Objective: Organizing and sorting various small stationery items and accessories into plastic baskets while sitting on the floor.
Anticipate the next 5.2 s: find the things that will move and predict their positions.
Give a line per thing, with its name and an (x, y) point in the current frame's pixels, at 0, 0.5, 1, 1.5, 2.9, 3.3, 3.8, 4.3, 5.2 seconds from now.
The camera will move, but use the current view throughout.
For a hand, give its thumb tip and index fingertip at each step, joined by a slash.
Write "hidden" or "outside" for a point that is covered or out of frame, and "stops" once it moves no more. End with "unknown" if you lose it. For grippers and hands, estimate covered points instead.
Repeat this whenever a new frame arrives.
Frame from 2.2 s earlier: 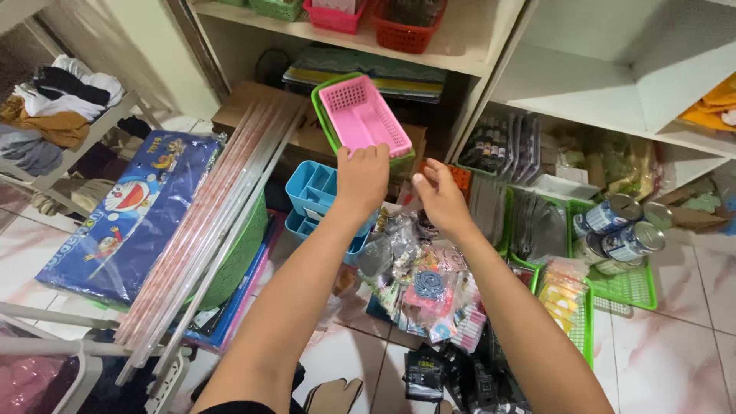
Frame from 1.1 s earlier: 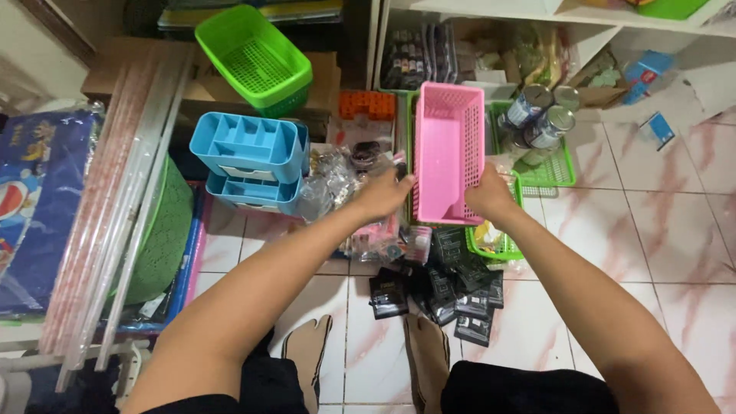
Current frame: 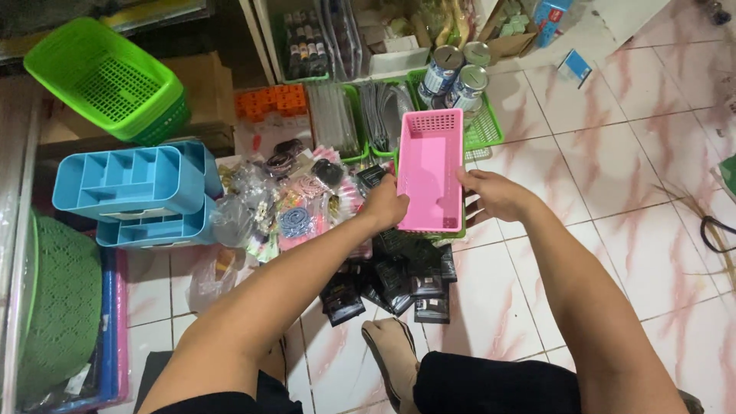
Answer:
pink rectangular basket: (431, 170) (426, 185) (431, 174) (432, 177) (259, 129) (240, 184) (257, 155) (244, 134) (272, 99)
dark olive green basket: (443, 233) (459, 206) (519, 202) (500, 221) (467, 264) stops
blue compartment organizer: (124, 184) (124, 184) (124, 184) (124, 184) (124, 184) (124, 184) (124, 184) (119, 164) (171, 197)
left hand: (405, 197)/(396, 184) (407, 208)/(387, 194) (417, 200)/(408, 184) (422, 204)/(406, 195) (223, 158)/(236, 128) (170, 146)/(199, 143) (177, 173)/(180, 169) (138, 187)/(137, 173) (197, 211)/(198, 205)
right hand: (457, 171)/(453, 185) (456, 198)/(468, 188) (523, 206)/(554, 184) (526, 221)/(543, 207) (292, 184)/(298, 124) (263, 215)/(264, 183) (282, 157)/(281, 163) (271, 137)/(274, 136) (300, 108)/(298, 105)

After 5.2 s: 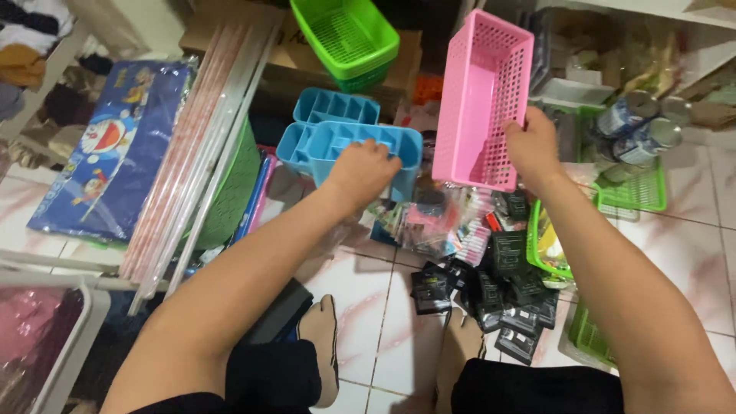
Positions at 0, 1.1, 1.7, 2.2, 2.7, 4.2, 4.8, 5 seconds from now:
pink rectangular basket: (483, 103) (411, 136) (506, 155) (511, 208) (504, 221) (512, 211) (510, 237) (513, 250)
blue compartment organizer: (366, 155) (333, 125) (334, 136) stops
packet of black hair ties: (467, 179) (467, 179) (467, 179) (467, 179) (467, 179) (480, 172) (504, 188) (521, 199)
left hand: (382, 175)/(384, 170) (360, 149)/(358, 147) (477, 160)/(470, 169) (481, 216)/(482, 207) (473, 229)/(476, 224) (470, 172)/(472, 161) (498, 186)/(503, 169) (516, 195)/(518, 173)
right hand: (506, 120)/(503, 116) (435, 146)/(436, 140) (527, 165)/(537, 162) (532, 226)/(525, 223) (520, 231)/(540, 221) (531, 243)/(526, 222) (524, 259)/(528, 230) (519, 233)/(533, 199)

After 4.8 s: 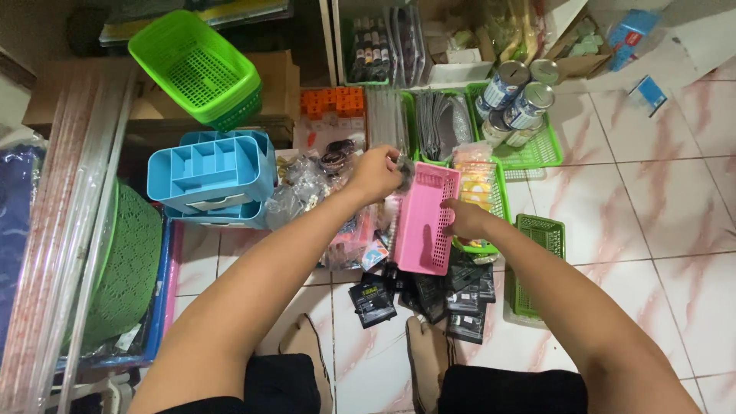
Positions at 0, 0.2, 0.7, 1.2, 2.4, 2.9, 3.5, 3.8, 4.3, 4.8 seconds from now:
pink rectangular basket: (427, 219) (428, 233) (431, 273) (433, 276) (409, 162) (437, 212) (403, 193) (402, 197) (416, 215) (421, 216)
green basket of yellow packets: (478, 200) (478, 200) (478, 200) (478, 200) (470, 214) (477, 207) (477, 207) (470, 210) (481, 224) (475, 239)
packet of black hair ties: (404, 175) (421, 181) (470, 209) (506, 248) (477, 265) (513, 234) (471, 250) (480, 252) (494, 255) (463, 241)
left hand: (396, 175)/(396, 157) (413, 179)/(411, 156) (423, 237)/(405, 219) (415, 239)/(407, 225) (365, 132)/(365, 117) (409, 161)/(414, 151) (381, 165)/(382, 154) (382, 171)/(382, 164) (402, 196)/(390, 183) (403, 196)/(399, 184)
right hand: (444, 235)/(442, 206) (428, 215)/(432, 178) (479, 192)/(475, 189) (475, 226)/(474, 225) (439, 252)/(430, 233) (468, 194)/(467, 203) (431, 225)/(431, 214) (437, 262)/(429, 234) (457, 238)/(458, 234) (442, 217)/(451, 202)

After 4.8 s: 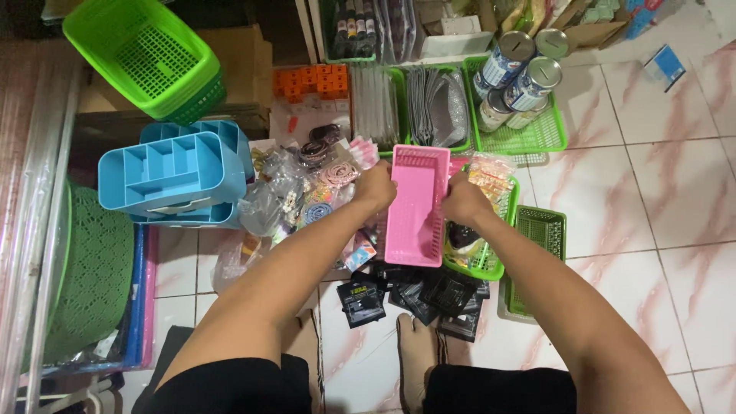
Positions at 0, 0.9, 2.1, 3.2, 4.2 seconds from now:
pink rectangular basket: (416, 206) (421, 217) (406, 223) (419, 213) (426, 231)
packet of black hair ties: (461, 235) (454, 191) (429, 164) (442, 169) (438, 187)
left hand: (397, 184)/(393, 170) (428, 172)/(425, 147) (422, 153)/(420, 146) (400, 194)/(399, 185) (403, 203)/(400, 198)
right hand: (439, 207)/(450, 190) (455, 178)/(455, 170) (443, 161)/(445, 157) (460, 166)/(459, 161) (460, 180)/(456, 175)

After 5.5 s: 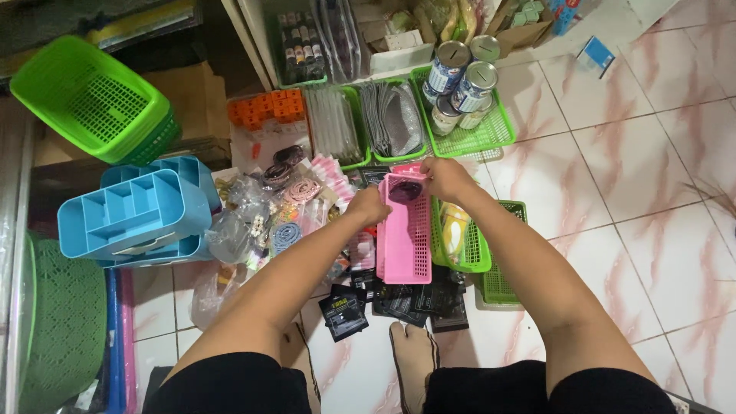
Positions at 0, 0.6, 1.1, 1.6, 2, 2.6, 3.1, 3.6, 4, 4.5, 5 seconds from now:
pink rectangular basket: (405, 229) (388, 212) (342, 191) (390, 197) (402, 199) (402, 213) (416, 214) (414, 187) (386, 172) (355, 153) (299, 155)
blue compartment organizer: (129, 215) (129, 215) (129, 215) (129, 215) (129, 215) (129, 215) (129, 215) (129, 215) (129, 215) (138, 198) (138, 193)
green basket of yellow packets: (460, 230) (460, 230) (460, 230) (460, 230) (460, 230) (465, 206) (508, 231) (494, 246) stops
packet of black hair ties: (405, 190) (390, 175) (336, 161) (389, 165) (407, 168) (405, 186) (418, 190) (410, 160) (380, 146) (353, 128) (293, 128)
left hand: (391, 209)/(378, 202) (365, 200)/(365, 192) (317, 186)/(325, 173) (369, 186)/(368, 180) (379, 183)/(376, 178) (381, 197)/(378, 194) (395, 199)/(392, 195) (387, 177)/(388, 175) (350, 161)/(350, 164) (216, 179)/(205, 166) (183, 205)/(179, 193)
right hand: (426, 185)/(424, 172) (403, 169)/(404, 158) (361, 184)/(367, 169) (412, 192)/(417, 174) (453, 212)/(466, 202) (444, 236)/(455, 226) (488, 259)/(496, 265) (443, 203)/(441, 193) (411, 183)/(412, 169) (387, 162)/(389, 155) (337, 156)/(338, 148)

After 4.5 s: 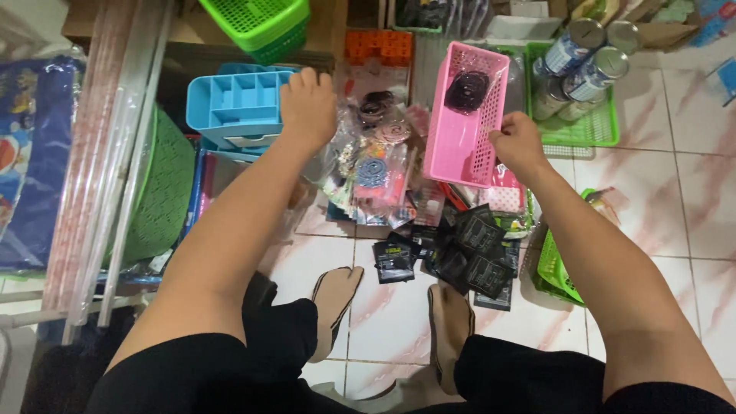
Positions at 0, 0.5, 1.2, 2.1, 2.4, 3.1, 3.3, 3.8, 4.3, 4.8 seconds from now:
pink rectangular basket: (466, 115) (417, 101) (441, 93) (386, 93) (372, 77) (364, 85) (383, 81) (524, 83) (639, 125) (522, 166)
blue compartment organizer: (247, 106) (247, 101) (290, 110) (253, 106) (242, 102) (248, 115) stops
stack of bright green baskets: (255, 16) (255, 16) (255, 16) (255, 16) (255, 16) outside outside (411, 20) (524, 157) (494, 194)
packet of black hair ties: (467, 91) (411, 75) (437, 66) (380, 66) (370, 49) (360, 53) (380, 47) (522, 48) (646, 93) (525, 142)
left hand: (331, 104)/(326, 88) (294, 120)/(295, 107) (342, 134)/(344, 117) (305, 128)/(303, 114) (305, 88)/(289, 70) (275, 53)/(272, 45) (284, 55)/(281, 44) (400, 108)/(403, 98) (492, 215)/(491, 212) (480, 240)/(478, 236)
right hand: (490, 134)/(494, 127) (446, 113)/(448, 107) (473, 106)/(476, 100) (416, 103)/(418, 96) (402, 88)/(406, 83) (392, 90)/(396, 87) (413, 89)/(417, 85) (563, 97)/(566, 90) (677, 143)/(683, 142) (544, 181)/(551, 179)

